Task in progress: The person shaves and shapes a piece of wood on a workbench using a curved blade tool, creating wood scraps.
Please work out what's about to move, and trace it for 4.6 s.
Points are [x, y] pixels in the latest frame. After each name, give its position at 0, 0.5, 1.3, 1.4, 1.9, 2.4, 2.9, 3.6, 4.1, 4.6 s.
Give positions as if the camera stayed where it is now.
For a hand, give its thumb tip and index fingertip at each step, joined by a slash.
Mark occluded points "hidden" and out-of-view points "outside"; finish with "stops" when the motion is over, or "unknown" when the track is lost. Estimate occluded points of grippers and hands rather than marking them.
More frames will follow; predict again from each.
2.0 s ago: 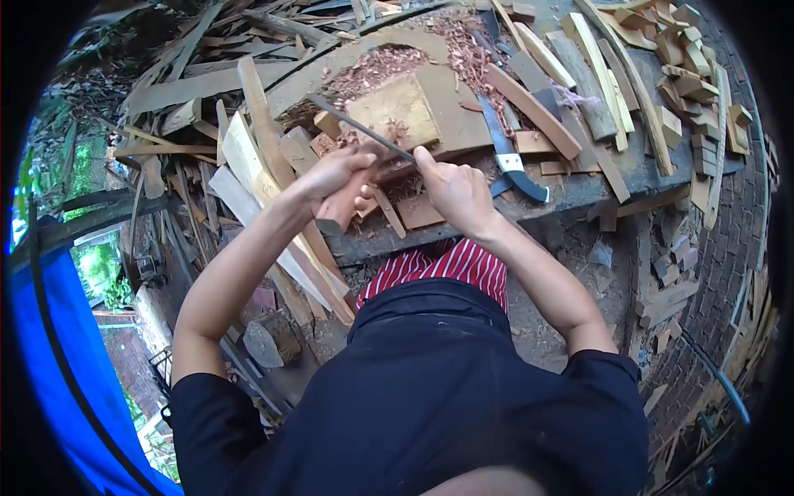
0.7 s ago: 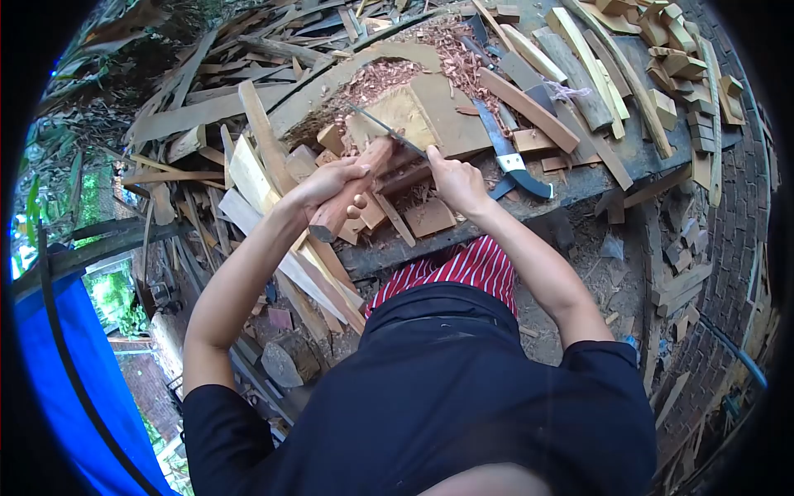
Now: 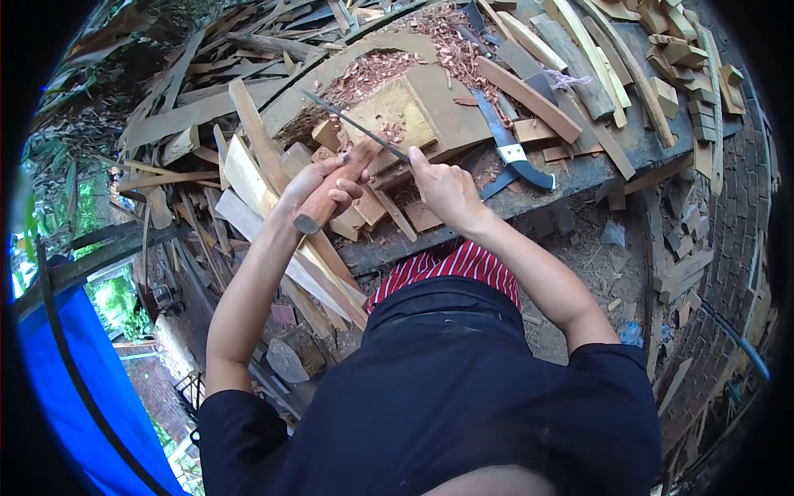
reddish rounded wood piece: [340, 184] [343, 184] [352, 217] [351, 220] [357, 216] [348, 205] [338, 200] [352, 199] [399, 185] [361, 197]
long-handled curved blade tool: [373, 136] [395, 137] [417, 120] [419, 115] [399, 120] [379, 132] [391, 124] [482, 76] stops
left hand: [344, 158]/[364, 163] [345, 160]/[365, 168] [354, 241]/[360, 196] [362, 245]/[355, 189] [360, 206]/[369, 179] [354, 187]/[367, 177] [331, 203]/[351, 193] [388, 224]/[378, 204] [397, 238]/[374, 198] [351, 239]/[321, 212]
right hand: [427, 174]/[418, 151] [438, 167]/[430, 149] [430, 156]/[434, 147] [435, 152]/[440, 141] [430, 160]/[435, 142] [418, 170]/[421, 153] [426, 157]/[433, 149] [364, 189]/[346, 147] [419, 105]/[406, 113] [406, 127]/[394, 131]

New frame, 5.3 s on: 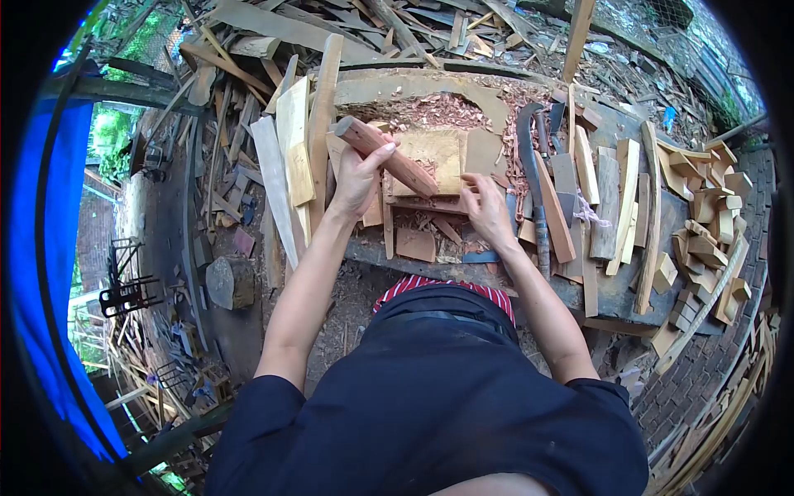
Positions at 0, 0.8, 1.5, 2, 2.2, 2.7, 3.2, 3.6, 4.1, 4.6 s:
reddish rounded wood piece: [387, 156] [396, 196] [367, 193] [375, 191] [377, 195] [374, 199] [380, 207] [376, 212] [368, 205] [370, 204]
long-handled curved blade tool: [528, 165] [531, 164] [527, 148] [382, 157] [421, 171] [406, 169] [389, 165] [385, 168] [414, 177] [407, 177]
left hand: [391, 146]/[381, 134] [400, 175]/[419, 171] [347, 201]/[357, 187] [368, 194]/[358, 184] [371, 204]/[359, 192] [373, 207]/[362, 194] [375, 222]/[367, 209] [378, 223]/[368, 209] [371, 209]/[362, 197] [380, 208]/[372, 195]
right hand: [465, 191]/[465, 178] [536, 208]/[543, 186] [532, 192]/[540, 177] [427, 207]/[428, 189] [446, 209]/[448, 196] [439, 209]/[445, 197] [433, 215]/[435, 200] [424, 222]/[429, 207] [443, 209]/[449, 199] [444, 210]/[444, 197]

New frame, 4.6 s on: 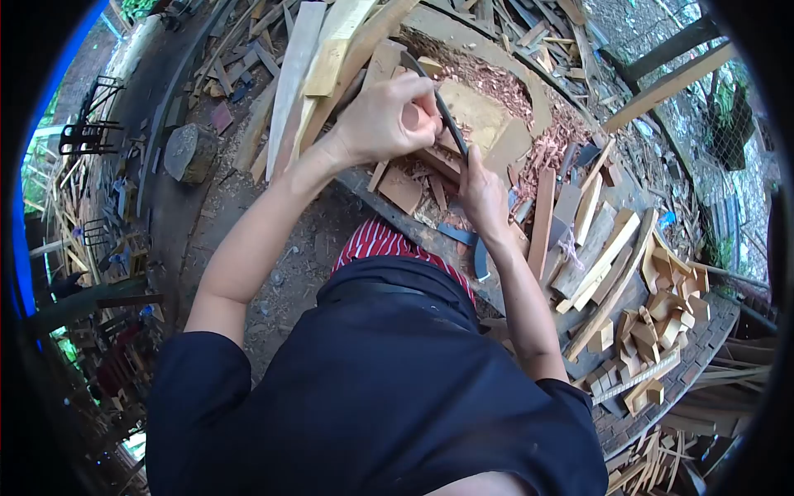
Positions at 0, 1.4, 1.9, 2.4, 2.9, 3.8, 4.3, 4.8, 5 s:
reddish rounded wood piece: [419, 120] [425, 127] [424, 110] [422, 110] [412, 108] [431, 114] [438, 120] [424, 112] [419, 111]
long-handled curved blade tool: [449, 122] [441, 108] [457, 87] [437, 113] [451, 126] [469, 131] [466, 125] [464, 114] [444, 124]
left hand: [428, 130]/[426, 114] [417, 135]/[416, 117] [419, 96]/[412, 96] [402, 86]/[394, 89] [399, 93]/[397, 90] [420, 106]/[420, 99] [430, 116]/[431, 109] [407, 90]/[403, 89] [417, 77]/[407, 81]
right hand: [467, 171]/[472, 159] [466, 169]/[469, 153] [462, 157]/[474, 146] [458, 170]/[461, 154] [465, 172]/[468, 157] [480, 166]/[483, 155] [482, 167]/[481, 152] [475, 176]/[480, 150] [459, 180]/[464, 162]

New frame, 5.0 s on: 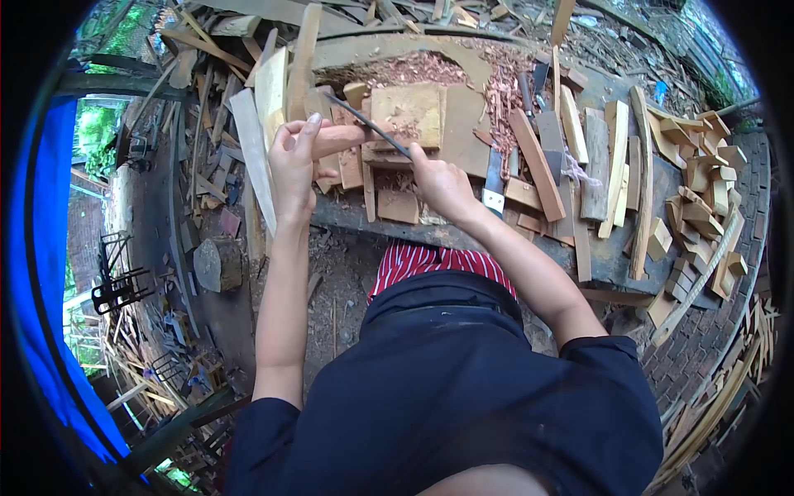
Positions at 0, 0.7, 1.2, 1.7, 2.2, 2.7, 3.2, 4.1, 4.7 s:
reddish rounded wood piece: [337, 139] [339, 147] [331, 125] [338, 122] [347, 121] [342, 113] [347, 117] [359, 131] [355, 122]
long-handled curved blade tool: [381, 133] [412, 124] [378, 116] [357, 96] [378, 66] [383, 116] [415, 113] [407, 81] [371, 102]
left hand: [315, 116]/[316, 122] [329, 161]/[323, 134] [330, 125]/[316, 116] [349, 123]/[321, 118] [344, 123]/[318, 120] [349, 106]/[328, 109] [341, 110]/[317, 117] [358, 144]/[335, 132] [363, 128]/[337, 121]
right hand: [422, 171]/[418, 153] [441, 156]/[436, 141] [407, 157]/[410, 140] [395, 144]/[396, 131] [405, 132]/[412, 116] [415, 159]/[419, 138] [437, 148]/[441, 137] [436, 132]/[437, 112] [415, 149]/[412, 124]

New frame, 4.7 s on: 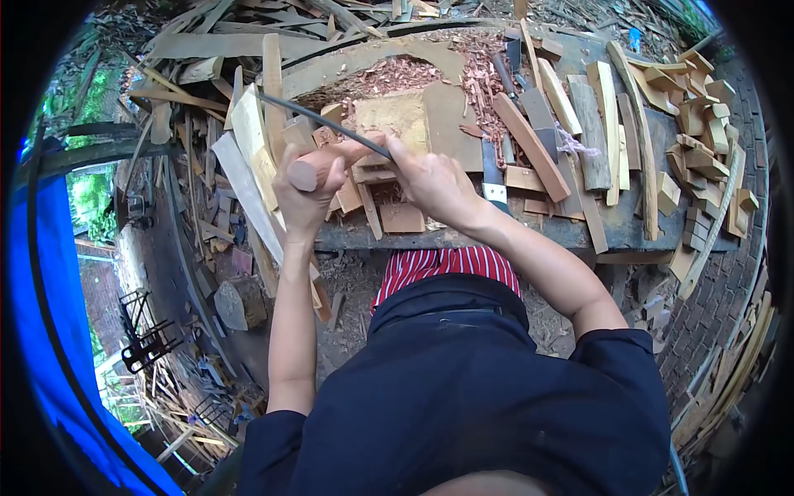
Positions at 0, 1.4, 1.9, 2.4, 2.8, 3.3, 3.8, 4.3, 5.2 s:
reddish rounded wood piece: [335, 156] [340, 157] [329, 149] [324, 158] [324, 156] [324, 149] [312, 148] [319, 147] [324, 149]
long-handled curved blade tool: [346, 131] [367, 89] [345, 111] [355, 137] [381, 142] [388, 129] [362, 128] [348, 131] [345, 135]
left hand: [345, 161]/[317, 159] [343, 172]/[322, 152] [324, 145]/[307, 144] [321, 158]/[306, 154] [324, 157]/[308, 149] [315, 150]/[302, 150] [287, 140]/[290, 150] [299, 140]/[295, 150] [317, 150]/[303, 147]
right hand: [403, 169]/[394, 144] [414, 141]/[421, 130] [397, 155]/[396, 138] [400, 160]/[389, 141] [419, 165]/[405, 143] [428, 156]/[418, 138] [410, 159]/[401, 137] [405, 161]/[394, 140] [403, 169]/[393, 148]

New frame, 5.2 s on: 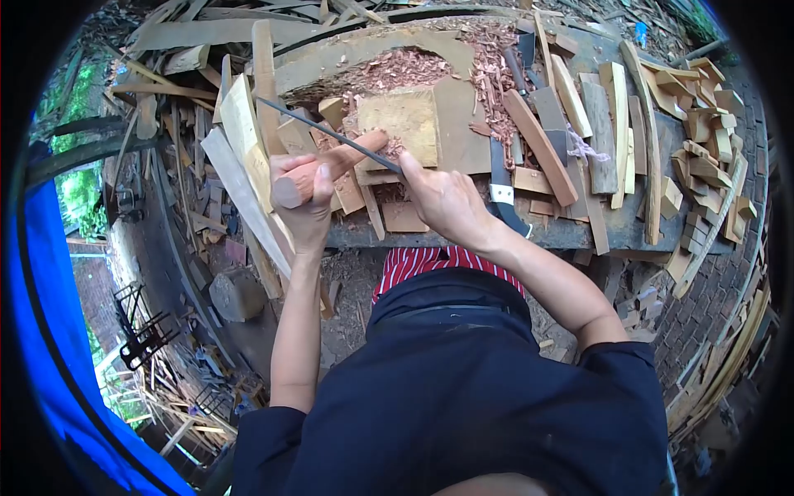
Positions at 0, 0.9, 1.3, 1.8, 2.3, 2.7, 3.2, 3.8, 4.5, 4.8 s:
reddish rounded wood piece: [331, 164] [332, 166] [332, 165] [329, 161] [334, 163] [333, 166] [321, 162] [329, 181] [325, 177] [321, 178]
long-handled curved blade tool: [352, 144] [353, 145] [359, 144] [408, 124] [395, 133] [395, 130] [399, 127] [350, 154] [335, 161] [350, 148]
left hand: [324, 166]/[307, 160] [330, 169]/[303, 162] [329, 165]/[301, 162] [317, 163]/[294, 158] [334, 171]/[313, 157] [333, 181]/[316, 164] [312, 170]/[290, 158] [324, 180]/[299, 182] [325, 180]/[302, 178] [311, 176]/[293, 175]
right hand: [417, 182]/[406, 158] [416, 185]/[412, 166] [415, 184]/[415, 164] [446, 160]/[446, 148] [435, 166]/[426, 149] [436, 161]/[427, 143] [430, 157]/[436, 144] [400, 184]/[397, 167] [399, 192]/[391, 179] [413, 188]/[399, 158]

